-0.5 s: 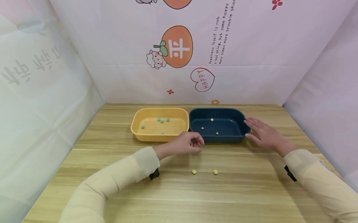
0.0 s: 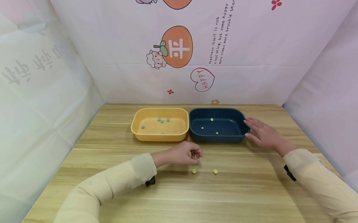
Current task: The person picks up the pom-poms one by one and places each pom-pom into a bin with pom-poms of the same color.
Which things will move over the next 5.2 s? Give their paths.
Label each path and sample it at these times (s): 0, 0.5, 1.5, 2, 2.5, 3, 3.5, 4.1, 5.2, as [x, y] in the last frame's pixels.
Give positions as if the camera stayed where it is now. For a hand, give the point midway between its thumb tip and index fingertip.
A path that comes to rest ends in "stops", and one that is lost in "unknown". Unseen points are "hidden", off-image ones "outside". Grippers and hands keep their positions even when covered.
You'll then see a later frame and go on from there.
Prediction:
yellow pom-pom: [194, 171] [194, 171] [194, 172] [194, 172] [197, 165] [200, 151] [204, 132] [208, 118] [209, 115]
left hand: [203, 161] [203, 171] [199, 174] [199, 174] [202, 168] [205, 152] [210, 133] [213, 119] [214, 115]

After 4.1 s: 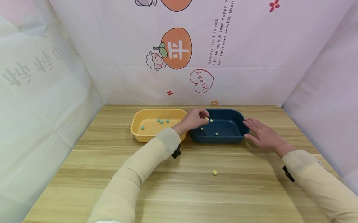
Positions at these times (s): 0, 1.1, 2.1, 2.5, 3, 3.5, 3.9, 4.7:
yellow pom-pom: [207, 119] [208, 116] [228, 126] stops
left hand: [212, 120] [213, 116] [213, 116] [213, 116] [216, 118] [217, 124] [218, 134] [224, 162]

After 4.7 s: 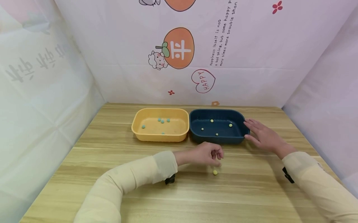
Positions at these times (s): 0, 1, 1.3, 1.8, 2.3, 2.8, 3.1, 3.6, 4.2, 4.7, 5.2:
yellow pom-pom: [215, 172] [216, 173] [216, 173] [217, 171] [217, 170] [218, 158] [218, 147] [216, 131] [213, 121] stops
left hand: [225, 162] [222, 175] [222, 175] unknown

